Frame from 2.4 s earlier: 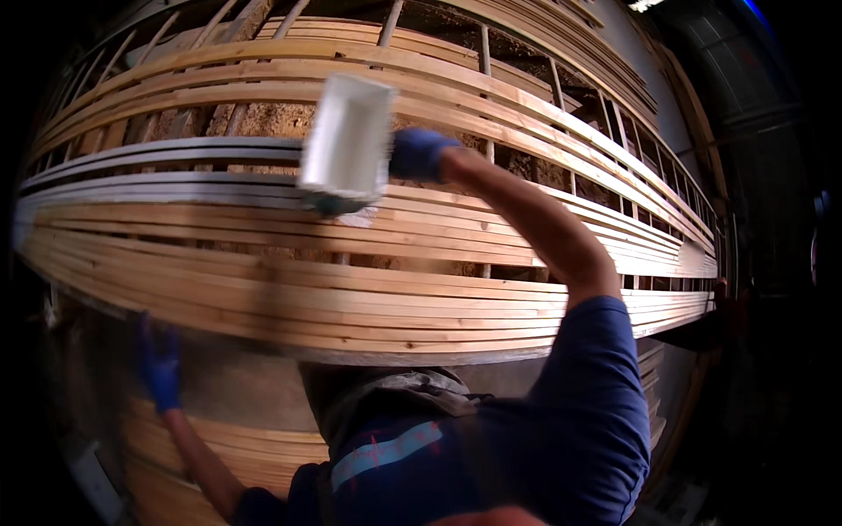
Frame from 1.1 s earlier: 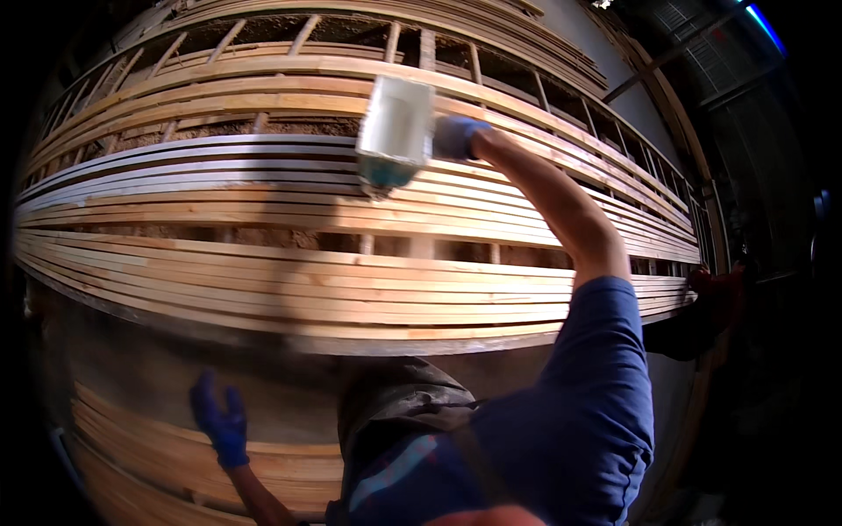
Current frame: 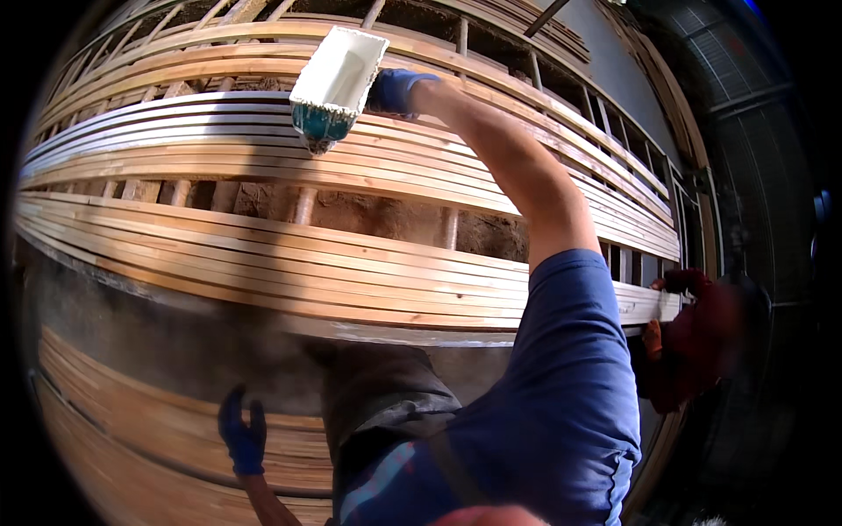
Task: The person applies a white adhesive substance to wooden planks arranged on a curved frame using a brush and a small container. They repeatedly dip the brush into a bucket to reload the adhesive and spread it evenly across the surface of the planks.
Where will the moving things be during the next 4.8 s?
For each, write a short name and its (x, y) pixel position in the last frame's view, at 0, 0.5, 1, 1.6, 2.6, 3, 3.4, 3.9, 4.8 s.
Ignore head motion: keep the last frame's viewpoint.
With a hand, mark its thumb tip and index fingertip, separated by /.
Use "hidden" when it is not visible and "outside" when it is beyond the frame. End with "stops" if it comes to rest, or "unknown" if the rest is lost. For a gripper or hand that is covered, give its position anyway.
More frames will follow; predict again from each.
white and teal glue applicator box: (337, 87) (486, 140) (516, 142) (551, 159) (557, 165) (550, 163) (551, 166) (545, 162) (626, 160)
bundle of long wooden planks: (322, 272) (322, 272) (322, 272) (322, 272) (489, 296) (479, 287) (477, 301) (476, 323) (496, 321)
left hand: (254, 405)/(243, 392) (409, 410)/(397, 401) (527, 337)/(522, 321) (595, 276)/(595, 260) (591, 262)/(589, 247) (586, 266)/(584, 253) (587, 275)/(585, 262) (588, 286)/(587, 277) (590, 257)/(601, 227)
right hand: (357, 110)/(359, 110) (504, 158)/(500, 150) (533, 163)/(525, 157) (562, 181)/(552, 173) (562, 185)/(551, 178) (557, 181)/(547, 172) (558, 181)/(548, 172) (551, 182)/(542, 171) (627, 181)/(619, 180)

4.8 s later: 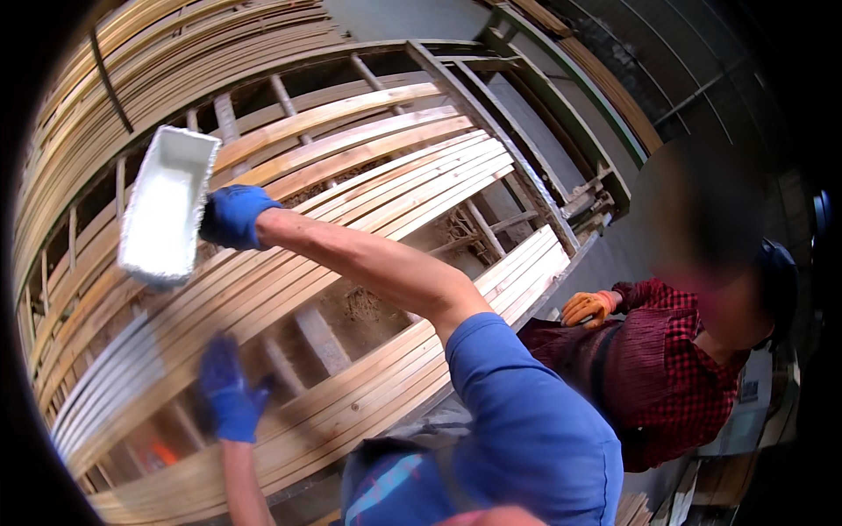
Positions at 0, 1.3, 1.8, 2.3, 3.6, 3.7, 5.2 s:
white and teal glue applicator box: (168, 208) (271, 219) (280, 202) (319, 200) (276, 239) (276, 238) (331, 269)
bundle of long wooden planks: (210, 305) (266, 314) (272, 310) (244, 320) (249, 349) (250, 348) (242, 331)
left hand: (261, 376)/(227, 336) (283, 353)/(257, 320) (285, 360)/(261, 322) (291, 350)/(306, 349) (212, 382)/(232, 366) (212, 380)/(232, 364) (269, 438)/(243, 447)
right hand: (203, 228)/(213, 224) (299, 241)/(305, 239) (305, 228)/(311, 231) (338, 226)/(339, 218) (298, 264)/(305, 264) (299, 263)/(305, 263) (356, 277)/(334, 262)

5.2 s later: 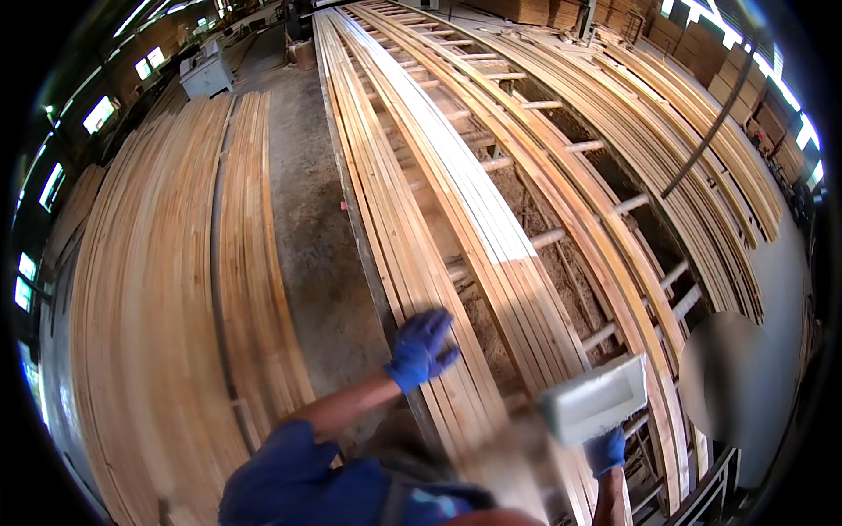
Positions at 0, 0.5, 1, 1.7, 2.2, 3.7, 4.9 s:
white and teal glue applicator box: (592, 401) (514, 187) (613, 420) (647, 442) (653, 417) (573, 300) (428, 102)
left hand: (458, 345)/(450, 315) (459, 343)/(454, 312) (469, 379)/(465, 359) (477, 412)/(471, 388) (570, 396)/(578, 378) (409, 227)/(403, 209) (377, 199)/(383, 181)
right hand: (587, 424)/(597, 403) (505, 224)/(526, 209) (610, 449)/(610, 440) (634, 468)/(641, 462) (643, 440)/(645, 438) (568, 318)/(574, 307) (427, 114)/(431, 112)

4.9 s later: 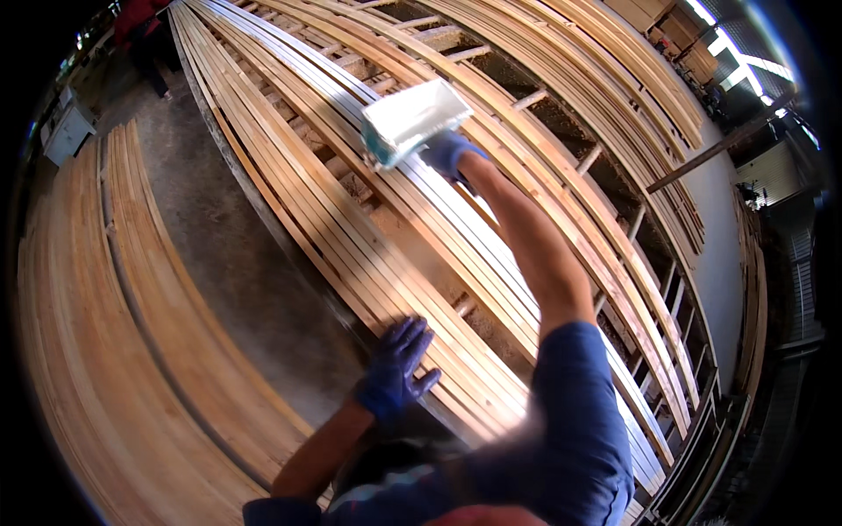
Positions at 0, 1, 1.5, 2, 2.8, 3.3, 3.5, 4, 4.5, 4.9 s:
white and teal glue applicator box: (413, 122) (416, 80) (423, 82) (394, 128) (619, 406) (647, 460) (657, 475) (660, 403) (670, 444) (682, 459)
left hand: (437, 369)/(431, 334) (437, 362)/(431, 332) (419, 369)/(426, 344) (422, 364)/(428, 348) (495, 419)/(497, 406) (556, 461)/(559, 456) (560, 460)/(562, 457) (574, 463)/(577, 458) (583, 480)/(585, 475) (595, 492)/(597, 488)
right hand: (420, 148)/(417, 139) (415, 104)/(426, 101) (418, 112)/(425, 109) (404, 164)/(405, 143) (621, 425)/(621, 415) (647, 474)/(647, 466) (655, 488)/(654, 482) (660, 418)/(660, 407) (671, 458)/(673, 452) (682, 471)/(683, 467)

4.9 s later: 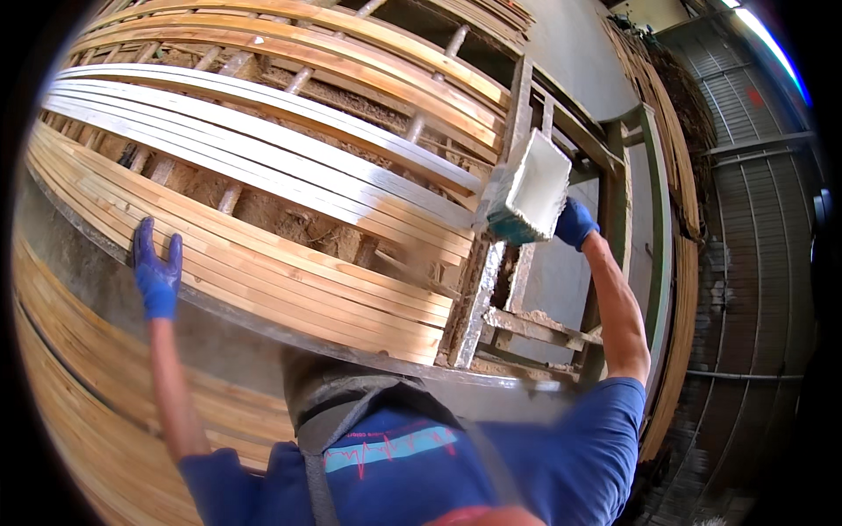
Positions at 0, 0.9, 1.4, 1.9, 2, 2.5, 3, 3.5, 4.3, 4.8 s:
white and teal glue applicator box: (526, 191) (520, 251) (341, 161) (489, 227) (454, 201) (517, 235) (459, 300) (130, 218) (484, 290) (504, 304)
left hand: (173, 236)/(151, 219) (179, 239)/(154, 218) (180, 238)/(156, 218) (176, 234)/(153, 216) (179, 233)/(155, 215) (191, 259)/(169, 242) (248, 390)/(254, 391) (223, 404)/(225, 397) (263, 410)/(271, 411) (275, 421)/(283, 427)
right hand: (544, 214)/(545, 208) (532, 272)/(531, 263) (381, 180)/(381, 183) (508, 239)/(499, 226) (478, 228)/(474, 218) (535, 265)/(532, 256) (472, 327)/(467, 310) (170, 235)/(181, 227) (499, 318)/(497, 309) (509, 332)/(509, 316)

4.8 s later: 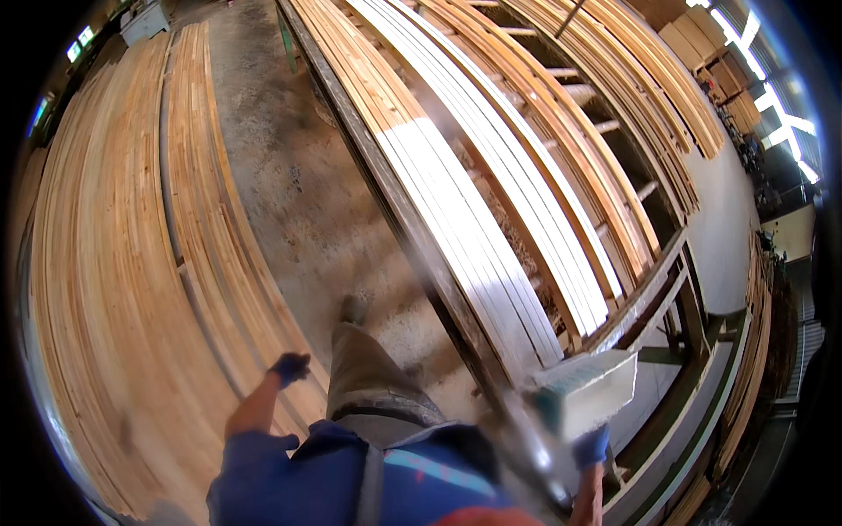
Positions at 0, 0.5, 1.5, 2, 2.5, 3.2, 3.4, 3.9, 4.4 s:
white and teal glue applicator box: (585, 393) (414, 111) (557, 403) (543, 240) (391, 53) outside outside outside (343, 123)
left hand: (309, 357)/(308, 367) (258, 293)/(266, 298) (313, 288)/(315, 297) (278, 282)/(282, 293) (212, 220)/(214, 227) (206, 153)/(211, 162) (197, 106)/(203, 114) (214, 70)/(213, 72) (235, 71)/(234, 77)
right hand: (575, 417)/(581, 406) (426, 129)/(424, 129) (559, 433)/(561, 430) (541, 276)/(549, 260) (393, 66)/(394, 66) outside outside (285, 3)/(291, 5) (330, 118)/(346, 129)

